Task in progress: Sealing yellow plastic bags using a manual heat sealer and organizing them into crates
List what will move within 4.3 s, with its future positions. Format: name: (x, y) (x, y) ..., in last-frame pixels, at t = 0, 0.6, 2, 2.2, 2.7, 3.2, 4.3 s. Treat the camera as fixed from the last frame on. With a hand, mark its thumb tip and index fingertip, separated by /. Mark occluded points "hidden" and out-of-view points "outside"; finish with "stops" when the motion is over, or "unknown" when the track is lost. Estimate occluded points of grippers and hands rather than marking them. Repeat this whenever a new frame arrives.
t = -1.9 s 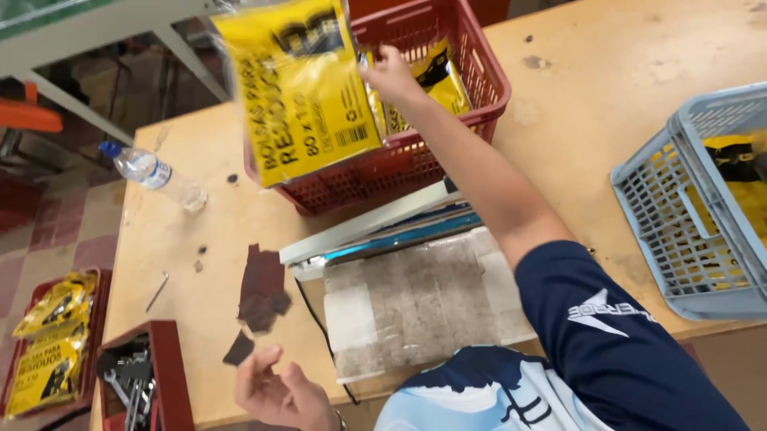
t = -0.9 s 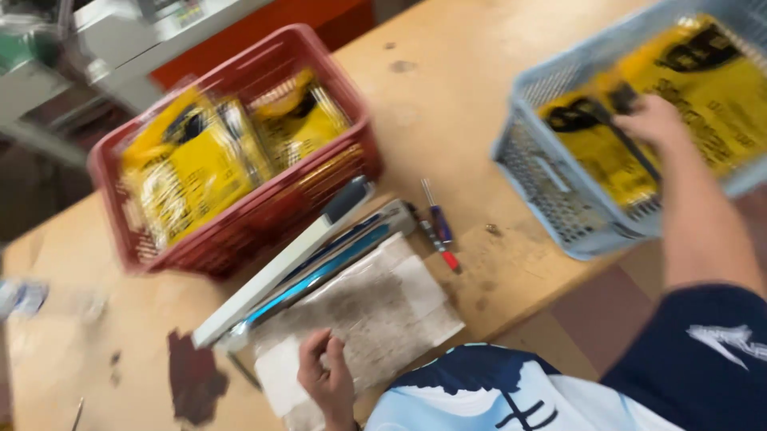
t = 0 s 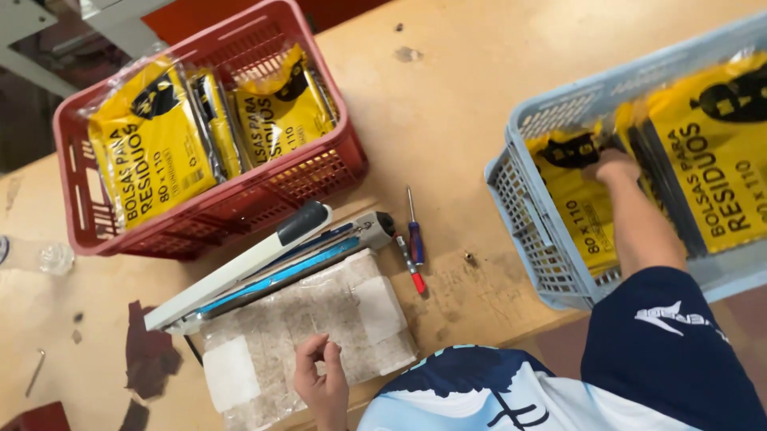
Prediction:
yellow pack of garbage bags: (587, 201) hidden (274, 369) (280, 367) (287, 363) (295, 362) (292, 355)
left hand: (328, 345)/(326, 339) (322, 346)/(322, 339) (232, 315)/(227, 314) (237, 313)/(238, 312) (231, 311)/(230, 307) stops

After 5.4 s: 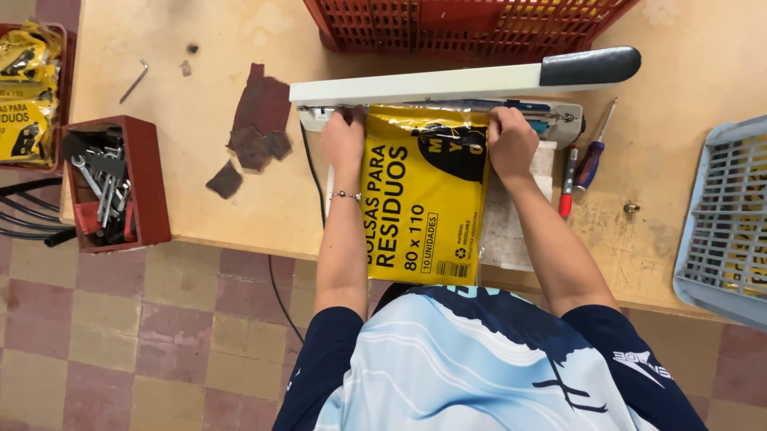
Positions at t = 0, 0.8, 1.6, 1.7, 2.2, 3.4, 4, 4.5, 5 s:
yellow pack of garbage bags: (423, 194) (424, 193) (414, 204) (413, 205) (410, 206) (410, 203) (429, 193) (418, 202) (416, 216)
white heat sealer lever with black handle: (465, 83) (465, 83) (431, 109) (432, 107) (431, 105) (430, 105) (458, 92) stops
left hand: (358, 111)/(353, 119) (454, 156)/(408, 123) (437, 158)/(387, 130) (421, 160)/(371, 135) (383, 153)/(348, 139) (386, 152)/(352, 141) (389, 167)/(376, 159) (361, 159)/(364, 160) (358, 186)/(356, 189)
right hand: (491, 116)/(488, 115) (476, 87)/(476, 90) (457, 81)/(469, 85) (457, 80)/(468, 86) (450, 75)/(469, 107) (444, 90)/(468, 101) (475, 136)/(477, 129) (464, 182)/(468, 169) (487, 148)/(489, 152)

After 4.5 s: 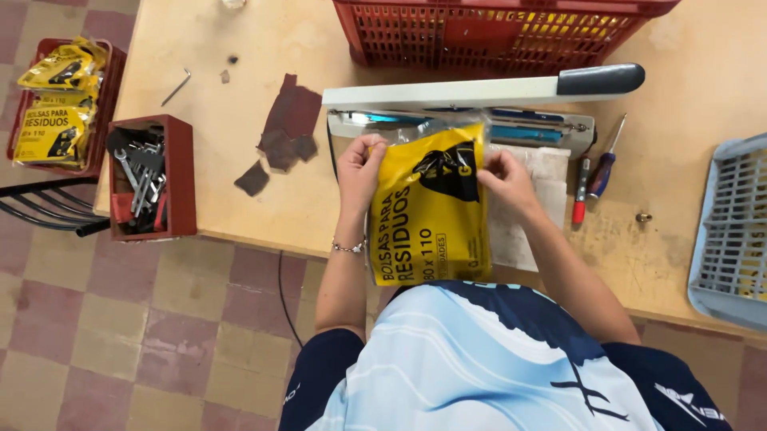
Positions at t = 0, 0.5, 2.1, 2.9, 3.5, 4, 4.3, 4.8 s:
yellow pack of garbage bags: (431, 204) (430, 215) outside stops
yellow pack of garbage bags: hidden hidden outside outside outside outside (466, 231) (434, 210)
left hand: (385, 146)/(387, 146) (382, 164)/(380, 168) (428, 193)/(423, 175) (475, 204)/(474, 187) (503, 202)/(507, 193) (464, 230)/(465, 215) (428, 193)/(436, 181) (400, 196)/(398, 171)
right hand: (478, 176)/(482, 165) (502, 140)/(503, 145) outside outside unknown

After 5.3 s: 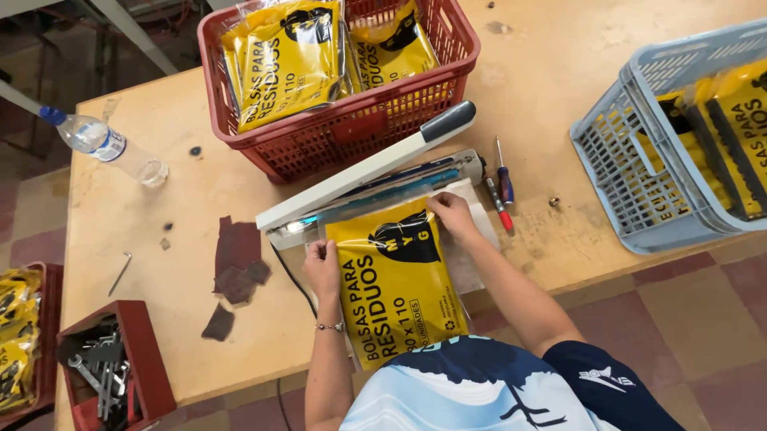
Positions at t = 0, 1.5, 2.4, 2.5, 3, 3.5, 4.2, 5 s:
yellow pack of garbage bags: (395, 283) (396, 274) (390, 266) (389, 265) (386, 260) (379, 259) (381, 265) (385, 264)
white heat sealer lever with black handle: (369, 168) (369, 168) (369, 168) (369, 168) (369, 168) (369, 168) (368, 189) (367, 191)
left hand: (334, 243)/(333, 248) (326, 240)/(324, 243) (321, 232)/(318, 236) (320, 231)/(318, 235) (332, 227)/(318, 226) (409, 233)/(381, 212) (399, 234)/(372, 213) (350, 252)/(330, 255)
right hand: (423, 200)/(427, 204) (427, 193)/(429, 192) (420, 189)/(421, 187) (418, 187)/(418, 186) (415, 187)/(414, 186) (400, 180)/(404, 181) (372, 171)/(388, 173) (364, 185)/(387, 185)

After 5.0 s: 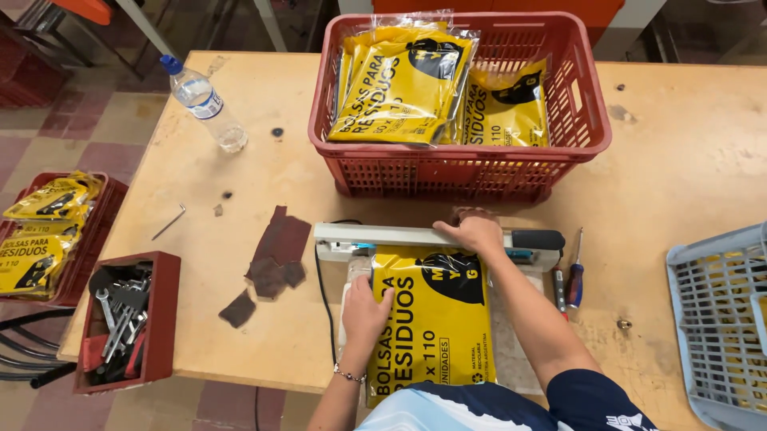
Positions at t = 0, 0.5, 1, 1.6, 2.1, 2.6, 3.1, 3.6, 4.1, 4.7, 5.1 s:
yellow pack of garbage bags: (431, 321) (430, 319) (434, 315) (439, 313) (443, 316) (438, 331) (440, 329) (434, 328) (435, 323) (425, 237) (399, 95)
white heat sealer lever with black handle: (437, 236) (437, 235) (440, 235) (460, 227) stops
left hand: (395, 289)/(373, 282) (394, 287)/(374, 281) (398, 286)/(374, 278) (397, 299)/(388, 297) (387, 326)/(376, 326) (383, 283)/(383, 288) (373, 275)/(373, 268) (373, 266)/(370, 261) (380, 272)/(361, 266) (360, 317)/(312, 294) (336, 356)/(307, 338)
right hand: (436, 228)/(457, 234) (434, 230)/(456, 234) (437, 225)/(454, 223) (481, 287)/(486, 281) (487, 324)/(492, 297) (494, 276)/(488, 277) (499, 266)/(506, 259) (501, 269)/(512, 267) (486, 281)/(496, 274) (463, 266)/(477, 242) (501, 90)/(522, 73)

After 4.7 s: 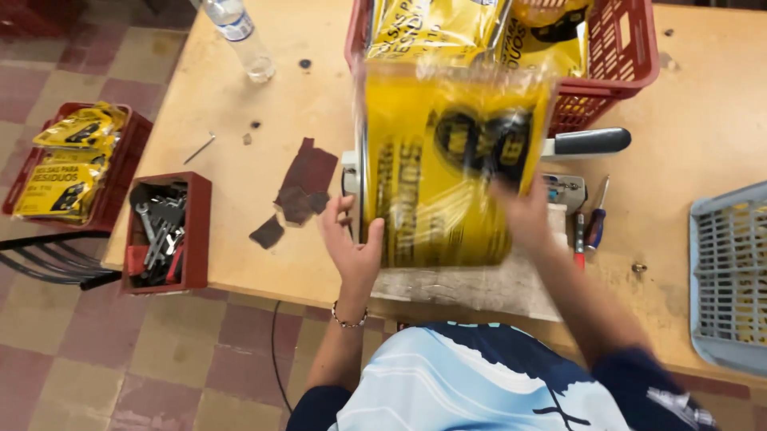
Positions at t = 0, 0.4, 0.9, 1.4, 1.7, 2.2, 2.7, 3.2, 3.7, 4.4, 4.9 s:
yellow pack of garbage bags: (446, 168) (432, 18) (432, 18) (432, 18) (432, 18) (432, 18) (432, 18) hidden hidden hidden hidden
yellow pack of garbage bags: hidden hidden outside outside outside outside outside (472, 255) (457, 252) (454, 249) (458, 245)
left hand: (384, 223)/(340, 198) (361, 253)/(336, 232) (410, 257)/(408, 243) (501, 266)/(501, 257) (484, 273)/(478, 260) (537, 257)/(541, 250) (554, 290)/(552, 274) (432, 239)/(412, 227) (407, 188)/(401, 193) (399, 178)/(392, 183) (399, 177)/(392, 183)
right hand: (486, 183)/(503, 159) (543, 2)/outside outside outside outside outside outside (500, 227)/(526, 208) (506, 192)/(509, 191) (518, 191)/(521, 190) (518, 181)/(519, 183)

